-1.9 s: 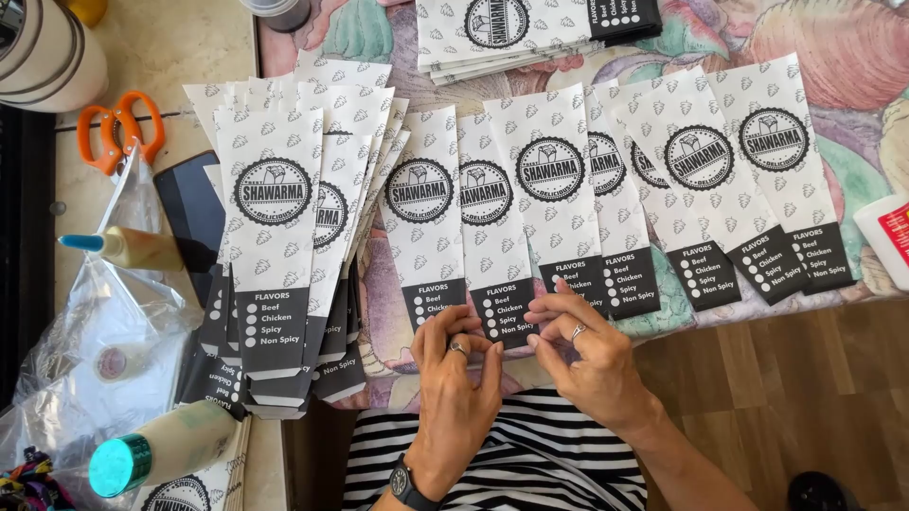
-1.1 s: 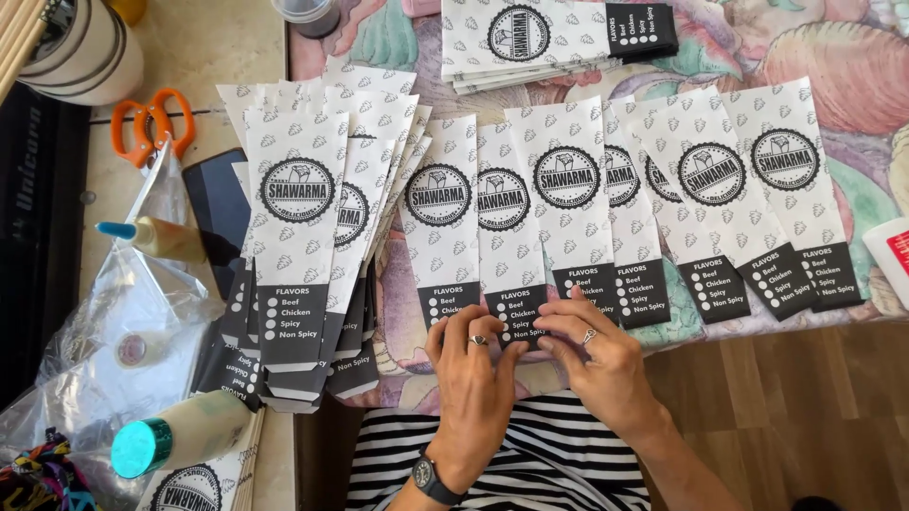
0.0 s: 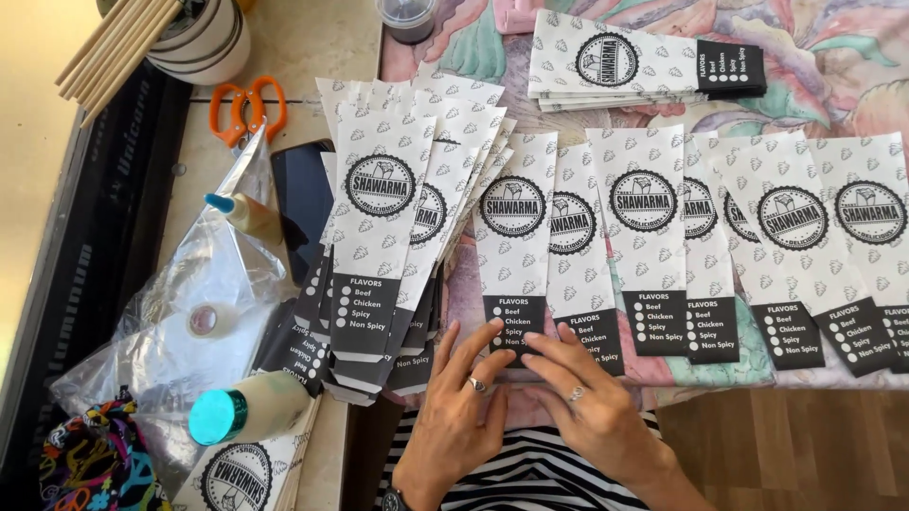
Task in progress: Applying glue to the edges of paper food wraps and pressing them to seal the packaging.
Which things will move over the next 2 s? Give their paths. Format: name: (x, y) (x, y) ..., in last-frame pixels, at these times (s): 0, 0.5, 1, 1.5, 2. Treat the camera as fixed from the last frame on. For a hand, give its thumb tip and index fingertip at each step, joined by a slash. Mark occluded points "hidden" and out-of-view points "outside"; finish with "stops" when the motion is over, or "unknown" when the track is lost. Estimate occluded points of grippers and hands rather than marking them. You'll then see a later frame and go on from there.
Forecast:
left hand: (504, 379)/(513, 354) (500, 384)/(500, 378) (504, 378)/(499, 377) (504, 374)/(499, 376) (502, 362)/(497, 356)
right hand: (532, 387)/(525, 356) (541, 385)/(538, 371) (542, 380)/(539, 371) (544, 372)/(539, 369) (538, 360)/(540, 344)

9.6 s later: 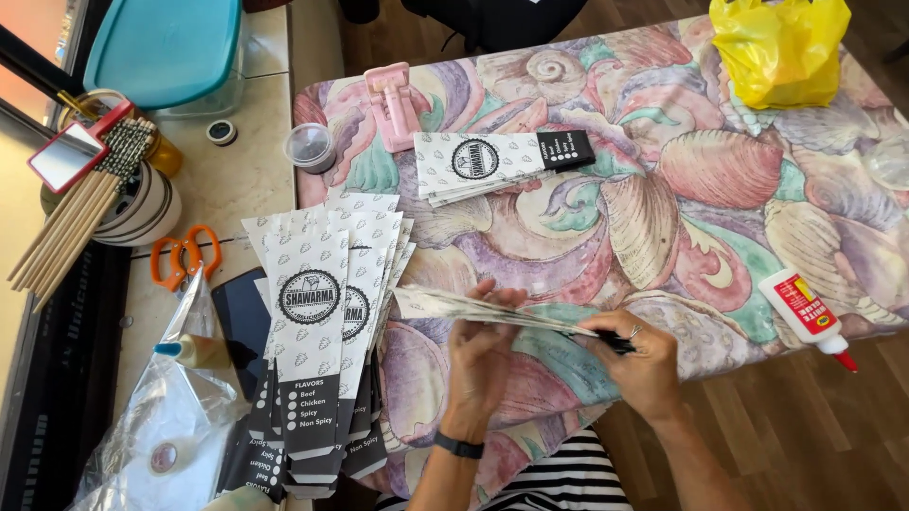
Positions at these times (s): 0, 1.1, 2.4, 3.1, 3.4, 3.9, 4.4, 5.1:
bundle of shawarma paper wraps: (511, 315) (549, 331) (545, 355) (543, 359) (544, 361) (538, 358) stops
left hand: (507, 326)/(492, 284) (496, 320)/(463, 262) (501, 361)/(478, 303) (488, 363)/(478, 314) (495, 358)/(483, 315) (486, 356)/(484, 321) (484, 359)/(465, 355) (484, 357)/(470, 330)
right hand: (577, 343)/(580, 327) (635, 376)/(654, 312) (685, 362)/(686, 351) (679, 349)/(675, 336) (669, 343)/(665, 336) (663, 366)/(666, 345) (679, 372)/(680, 365) (667, 372)/(677, 325)

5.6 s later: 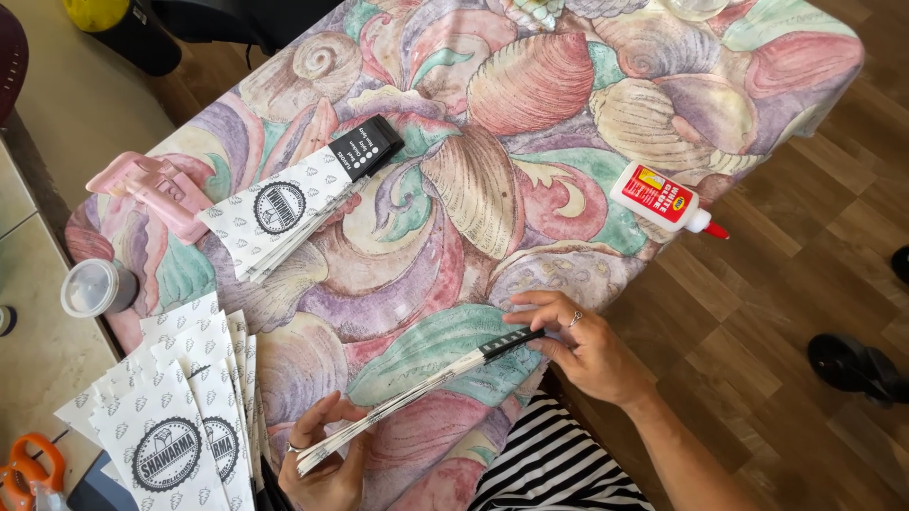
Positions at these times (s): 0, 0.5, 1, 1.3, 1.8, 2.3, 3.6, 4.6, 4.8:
bundle of shawarma paper wraps: (420, 393) (414, 425) outside outside outside outside (408, 256) (317, 181) (317, 181)
large pile of shawarma paper wraps: (178, 426) (178, 426) (178, 426) (178, 426) (178, 426) (178, 426) (178, 426) (236, 460) (226, 474)
shawarma paper wrap: (172, 460) (172, 460) (172, 460) (172, 460) (172, 460) (172, 460) (172, 460) (373, 346) (388, 328)
left hand: (369, 425)/(332, 395) (361, 456)/(324, 433) outside outside outside outside (190, 453)/(153, 445) (321, 445)/(255, 434) (310, 454)/(250, 443)
right hand: (530, 343)/(533, 336) (542, 381)/(546, 367) outside/(545, 475) outside outside outside (474, 207)/(471, 189) (418, 429)/(377, 387) (447, 390)/(409, 365)

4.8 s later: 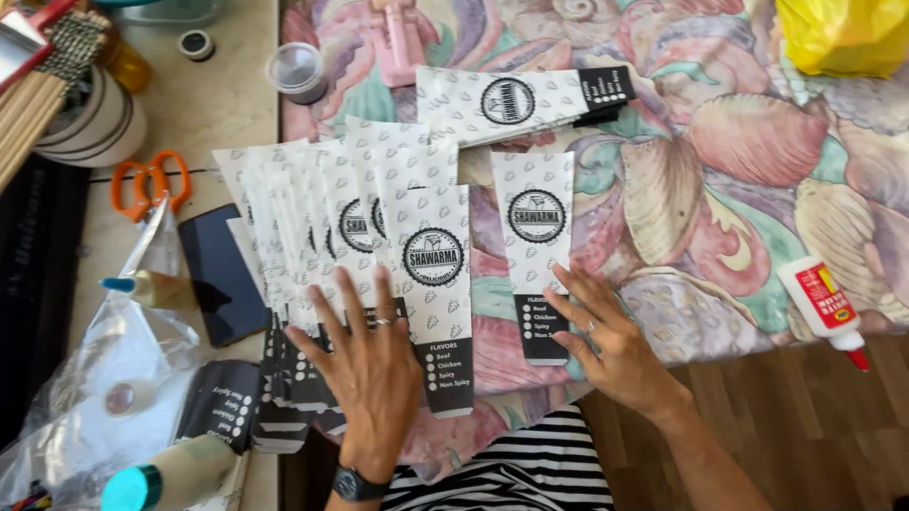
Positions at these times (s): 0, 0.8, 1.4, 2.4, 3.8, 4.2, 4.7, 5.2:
large pile of shawarma paper wraps: (334, 284) (352, 259) (352, 259) (352, 259) (352, 259) (352, 259) (352, 259) (346, 269)
shawarma paper wrap: (538, 253) (551, 264) (551, 262) (748, 237) stops
shawarma paper wrap: (436, 294) (436, 294) (436, 294) (572, 271) (577, 259) (657, 249) (695, 244) (698, 243)
left hand: (395, 316)/(376, 271) (561, 378)/(560, 364) (553, 364)/(557, 354) (583, 368)/(586, 354) (573, 365)/(588, 336) (658, 355)/(671, 321) (699, 354)/(712, 316) (388, 330)/(409, 256)
right hand: (556, 334)/(545, 292) (583, 379)/(580, 373) (600, 360)/(581, 352) (652, 373)/(653, 360) (626, 358)/(623, 355) (762, 335)/(768, 321) (767, 335)/(772, 322) (793, 354)/(788, 351)

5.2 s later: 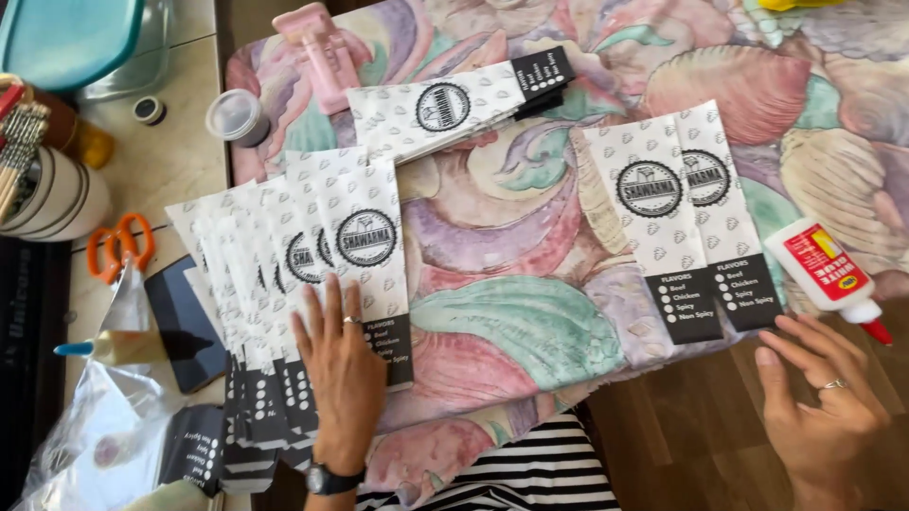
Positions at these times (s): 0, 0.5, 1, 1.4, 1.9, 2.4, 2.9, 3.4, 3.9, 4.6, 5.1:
shawarma paper wrap: (372, 274) (503, 267) (534, 246) (532, 256) (533, 258) (568, 245) (599, 236) stops
shawarma paper wrap: hidden (438, 281) (407, 283) (407, 283) (407, 283) (407, 283) (407, 283) (424, 279) (477, 268) stops
left hand: (343, 358)/(350, 281) (460, 341)/(442, 292) (563, 379)/(562, 354) (565, 379)/(561, 367) (549, 362)/(557, 353) (589, 356)/(598, 323) (625, 347)/(642, 315) (467, 369)/(473, 333) (505, 395)/(502, 378) (502, 378)/(499, 371) (495, 377)/(502, 366)
right hand: (773, 336)/(767, 333) (520, 389)/(516, 352) (574, 376)/(573, 356) (582, 376)/(578, 363) (582, 360)/(586, 359) (687, 328)/(686, 311) (694, 330)/(688, 315) (635, 358)/(636, 336) (516, 395)/(516, 371) (523, 376)/(526, 371) (525, 371)/(523, 370)

